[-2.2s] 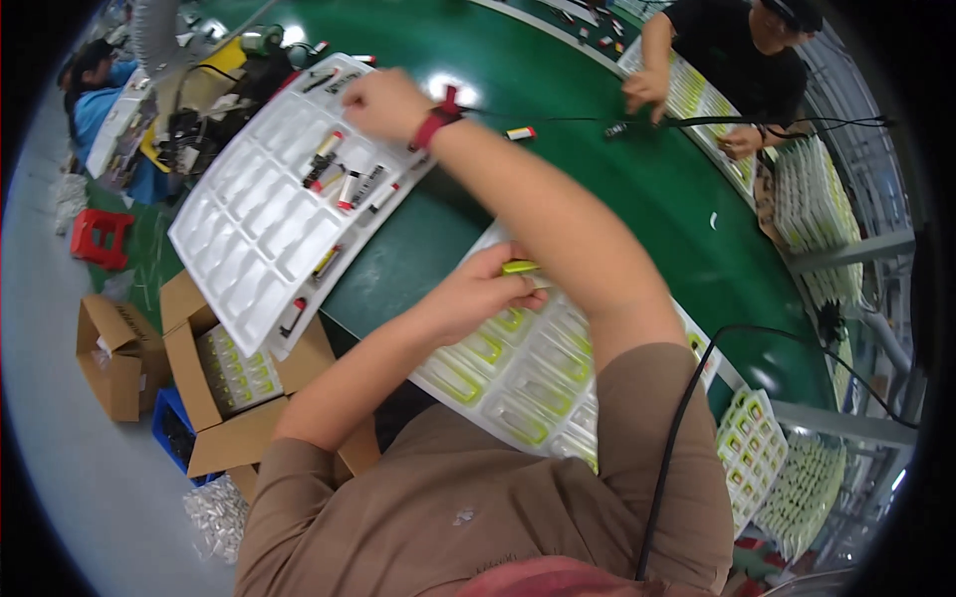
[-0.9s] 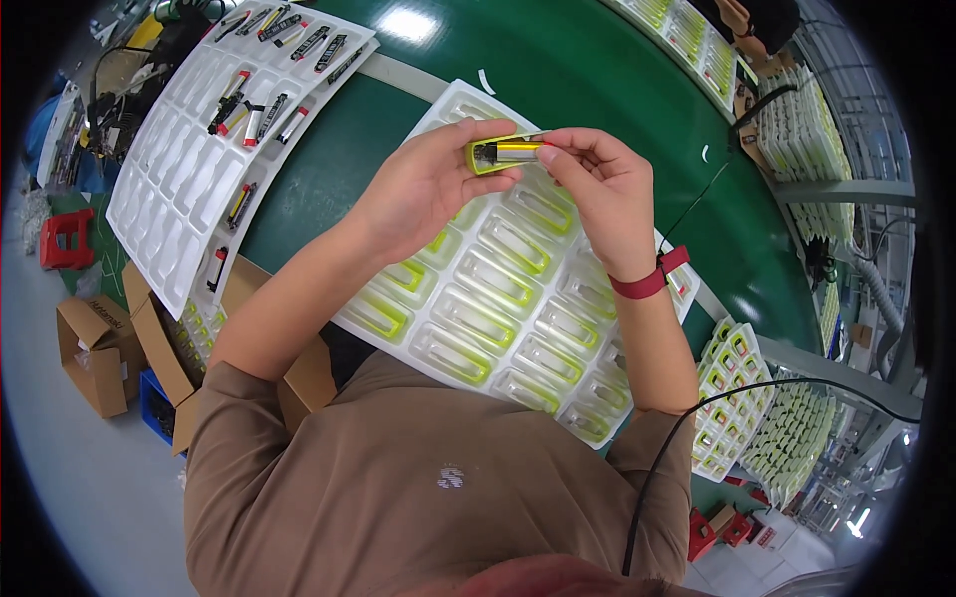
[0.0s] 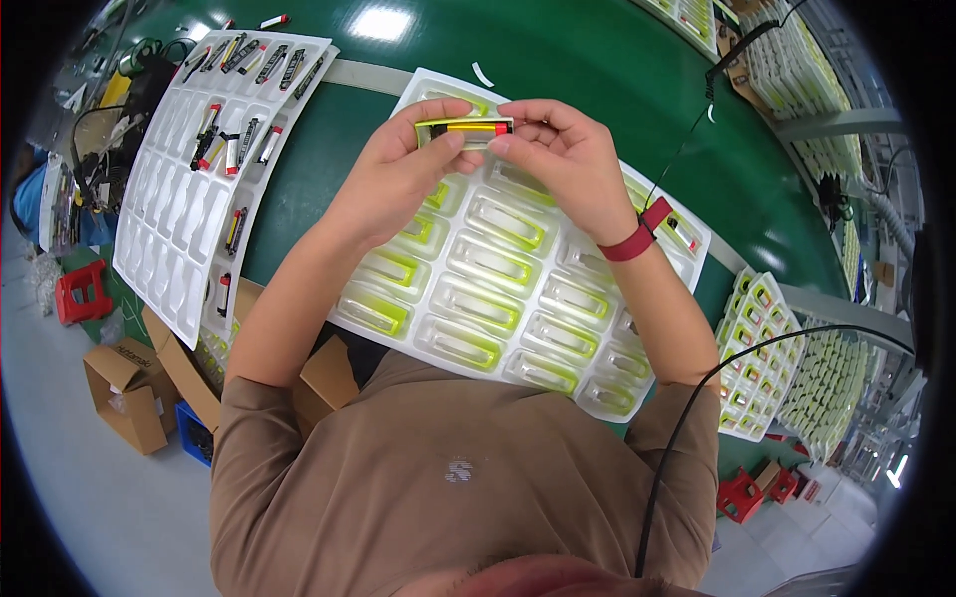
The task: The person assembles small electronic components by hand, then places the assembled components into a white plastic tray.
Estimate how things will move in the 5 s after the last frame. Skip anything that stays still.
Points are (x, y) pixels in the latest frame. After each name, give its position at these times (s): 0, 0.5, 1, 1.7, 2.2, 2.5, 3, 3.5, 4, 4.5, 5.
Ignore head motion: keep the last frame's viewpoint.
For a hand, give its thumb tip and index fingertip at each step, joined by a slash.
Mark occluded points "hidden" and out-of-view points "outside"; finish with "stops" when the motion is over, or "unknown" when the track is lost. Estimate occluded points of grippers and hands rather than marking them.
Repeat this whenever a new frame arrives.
yellow-green plastic shell: (463, 134) (472, 127) (479, 120) (485, 117) (476, 106) (485, 118) (583, 173) (614, 196) (612, 191) (614, 184) (600, 177)
red-capped battery module: (469, 130) (475, 124) (473, 122) (481, 120) (479, 115) (497, 130) (610, 201) (638, 227) (634, 210) (643, 206) (626, 196)
left hand: (458, 137)/(467, 115) (479, 139)/(481, 107) (480, 138)/(479, 100) (493, 140)/(491, 99) (487, 119)/(480, 80) (495, 144)/(499, 100) (560, 159)/(583, 143) (584, 173)/(605, 167) (582, 165)/(610, 163) (597, 179)/(612, 160) (585, 172)/(602, 147)
right hand: (502, 144)/(500, 111) (511, 132)/(521, 111) (520, 120)/(525, 115) (517, 137)/(538, 116) (514, 130)/(529, 99) (523, 137)/(538, 114) (629, 200)/(632, 182) (645, 214)/(644, 195) (640, 206)/(652, 188) (640, 202)/(659, 177) (626, 190)/(636, 166)

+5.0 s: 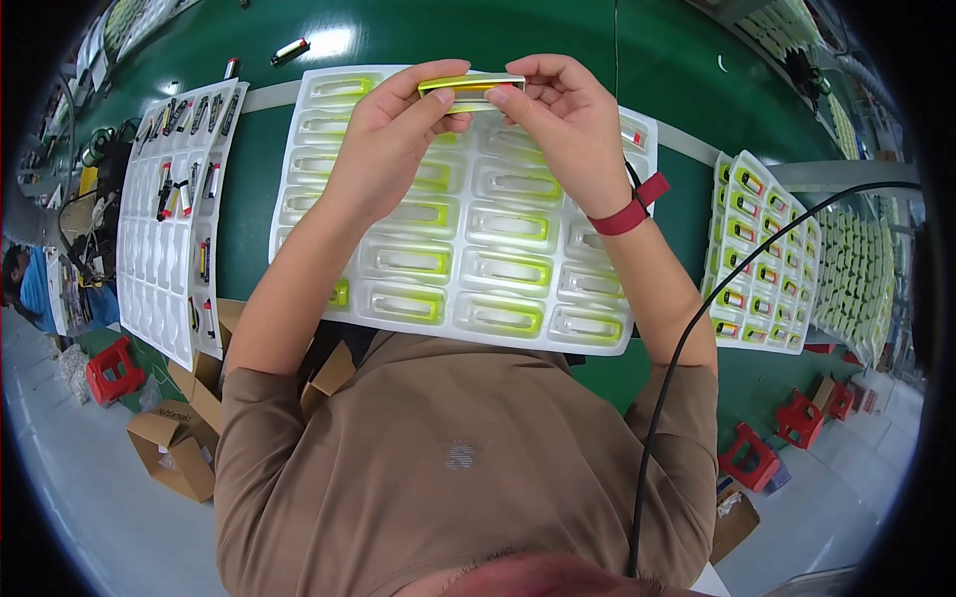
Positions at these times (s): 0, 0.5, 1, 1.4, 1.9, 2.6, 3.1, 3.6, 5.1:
yellow-green plastic shell: (471, 93) (484, 93) (475, 97) (439, 85) (276, 98) (180, 185) (212, 225) (312, 107) (469, 98)
red-capped battery module: (480, 93) (468, 91) (456, 89) (446, 87) (307, 93) (180, 130) (198, 102) hidden hidden
red-capped battery module: hidden hidden hidden (313, 47) (313, 47) hidden hidden (386, 30) (473, 96)
left hand: (447, 92)/(464, 65) (457, 103)/(477, 69) (456, 100)/(465, 64) (431, 81)/(454, 59) (274, 89)/(288, 66) (162, 181)/(180, 169) (194, 240)/(207, 219) (276, 123)/(304, 101) (461, 113)/(474, 86)
right hand: (501, 93)/(508, 68) (510, 108)/(516, 74) (499, 121)/(501, 94) (477, 114)/(472, 74) (316, 104)/(305, 60) (190, 116)/(176, 113) (208, 98)/(200, 100) (401, 40)/(389, 28) (517, 107)/(508, 95)

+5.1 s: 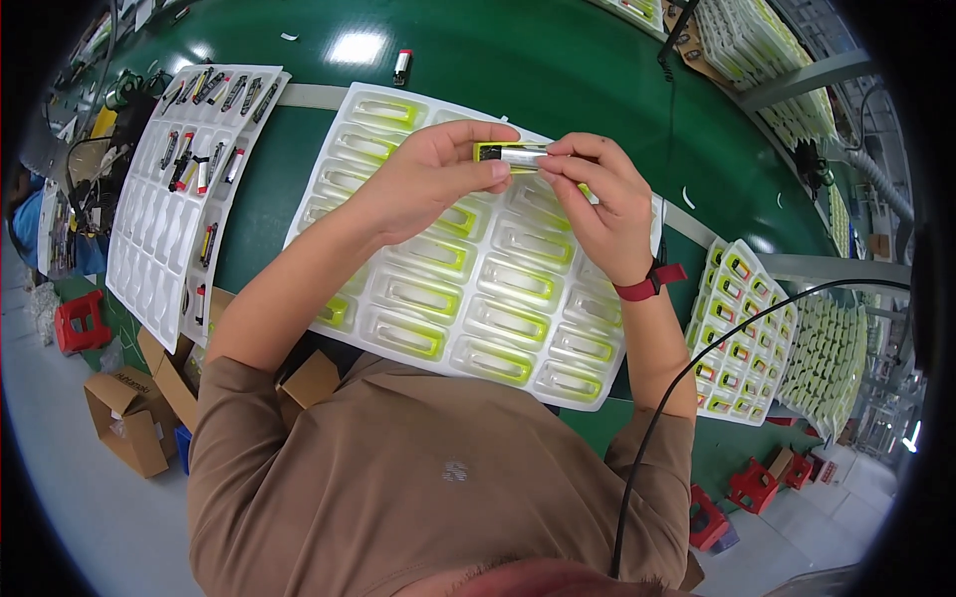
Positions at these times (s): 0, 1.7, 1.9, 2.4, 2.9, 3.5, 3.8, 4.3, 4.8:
yellow-green plastic shell: (512, 157) (636, 250) hidden hidden hidden hidden hidden hidden hidden
yellow-green plastic shell: (592, 269) (592, 269) (642, 270) (450, 125) (501, 138) (486, 142) (489, 148) (502, 152) (524, 164)
red-capped battery module: (402, 67) (402, 67) (402, 67) (479, 76) (503, 148) (503, 148) (501, 151) (499, 158) (554, 210)
left hand: (503, 170)/(517, 143) (600, 275)/(610, 272) (596, 262)/(637, 244) (421, 118)/(436, 112) (468, 130)/(499, 124) (464, 131)/(496, 127) (463, 126)/(500, 127) (485, 150)/(504, 128) (482, 166)/(513, 139)
right hand: (554, 176)/(550, 163) (646, 233)/(648, 225) (607, 114)/(596, 97) (504, 81)/(494, 70) (547, 162)/(538, 139) (537, 166)/(523, 140) (534, 172)/(519, 146) (528, 162)/(527, 136) (549, 186)/(555, 160)

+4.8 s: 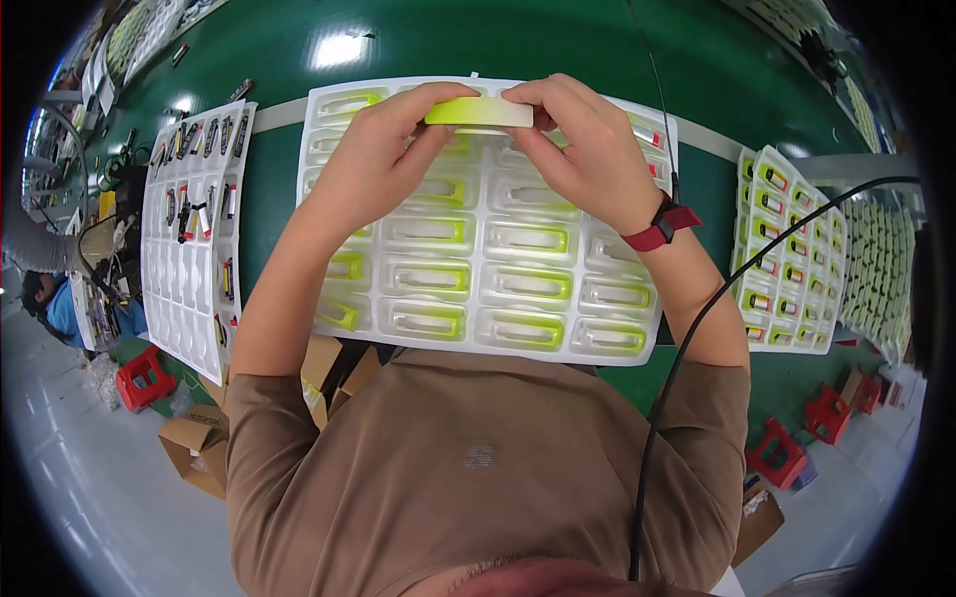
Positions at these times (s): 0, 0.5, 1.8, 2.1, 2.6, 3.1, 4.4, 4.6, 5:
yellow-green plastic shell: (478, 113) (630, 204) (616, 202) stops
yellow-green plastic shell: (612, 251) (612, 251) (364, 117) (446, 112) (470, 122) (467, 127) (467, 122) stops
red-capped battery module: (556, 159) (631, 208) (620, 202) stops
red-capped battery module: hidden hidden (472, 25) (505, 78) (472, 119) stops
left hand: (445, 129)/(468, 92) (587, 256)/(596, 241) (359, 108)/(362, 79) (416, 114)/(425, 92) (432, 129)/(465, 100) (455, 141)/(466, 108) (443, 125)/(463, 100) (442, 120)/(463, 96) (438, 96)/(468, 91)
right hand: (522, 128)/(518, 99) (647, 210)/(650, 202) (480, 5)/outside (539, 94)/(530, 63) (518, 129)/(505, 111) (515, 137)/(498, 119) (495, 130)/(489, 104) (494, 122)/(490, 95) (494, 138)/(492, 105)

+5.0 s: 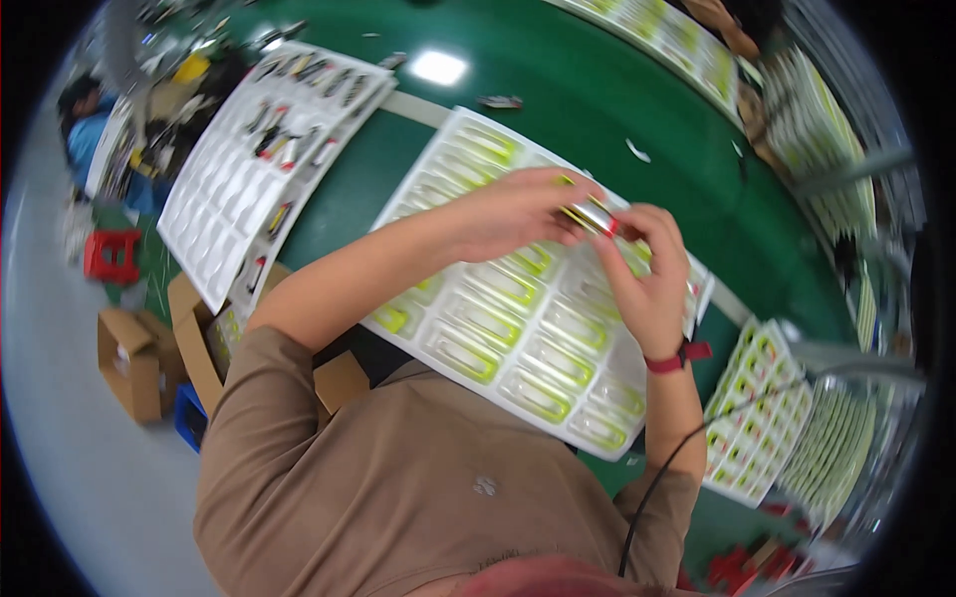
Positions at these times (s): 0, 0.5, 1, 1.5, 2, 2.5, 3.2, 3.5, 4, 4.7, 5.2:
yellow-green plastic shell: (587, 215) (365, 169) (335, 228) (443, 188) (575, 210) (588, 241) (584, 237) (587, 234) (586, 237) (587, 241) (590, 251)
red-capped battery module: (593, 218) (387, 63) hidden hidden hidden hidden hidden hidden hidden hidden hidden
red-capped battery module: (500, 103) (500, 103) (500, 103) (538, 122) (620, 201) (597, 243) (600, 244) (602, 245) (597, 248) hidden hidden
left hand: (582, 189)/(597, 195) (364, 179)/(376, 156) (326, 251)/(329, 218) (415, 186)/(436, 169) (549, 187)/(575, 191) (564, 211)/(596, 220) (581, 223)/(598, 217) (580, 229)/(597, 213) (570, 247)/(599, 218) (565, 244)/(590, 221) (555, 255)/(582, 232)
right hand: (601, 242)/(615, 218) (405, 70)/(407, 56) (277, 86)/(270, 77) (549, 132)/(544, 116) (622, 214)/(623, 202) (626, 260)/(619, 247) (610, 274)/(614, 254) (607, 271)/(620, 248) (615, 271)/(620, 247) (602, 270)/(613, 237) (614, 285)/(623, 258)

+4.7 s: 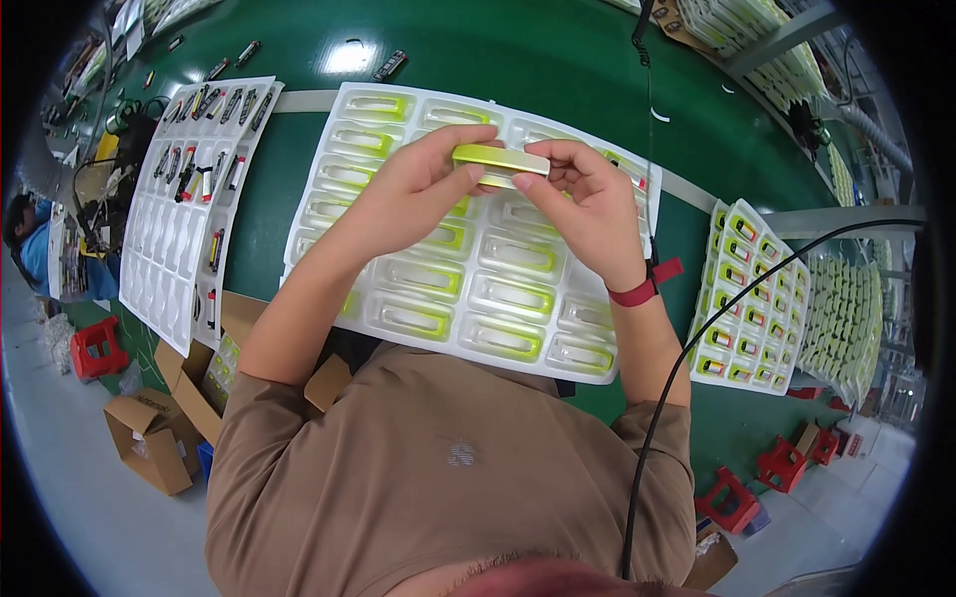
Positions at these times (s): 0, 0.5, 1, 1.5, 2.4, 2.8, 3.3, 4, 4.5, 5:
yellow-green plastic shell: (500, 163) (506, 171) (515, 185) (629, 264) (594, 274) (594, 274) (594, 274) hidden hidden hidden
yellow-green plastic shell: (587, 315) (587, 315) (587, 315) (587, 315) (396, 169) (468, 168) (493, 174) (489, 178) (492, 179) (497, 183)
red-capped battery module: hidden hidden hidden (629, 267) (596, 274) (596, 274) (596, 274) hidden hidden hidden
red-capped battery module: (390, 66) (390, 66) (390, 66) (390, 66) (465, 67) (499, 97) (447, 164) (440, 171) (434, 180) (398, 188)
left hand: (475, 171)/(497, 142) (470, 186)/(492, 155) (480, 188)/(507, 162) (587, 279)/(605, 273) (392, 146)/(395, 113) (439, 147)/(459, 150) (462, 152)/(499, 152) (457, 158)/(494, 156) stops
right hand: (523, 186)/(525, 149) (540, 197)/(540, 165) (549, 209)/(550, 181) (637, 280)/(638, 265) (481, 70)/(466, 59) (557, 137)/(546, 109) (543, 193)/(532, 175) (538, 202)/(518, 180) (541, 206)/(520, 183) (545, 205)/(528, 186)

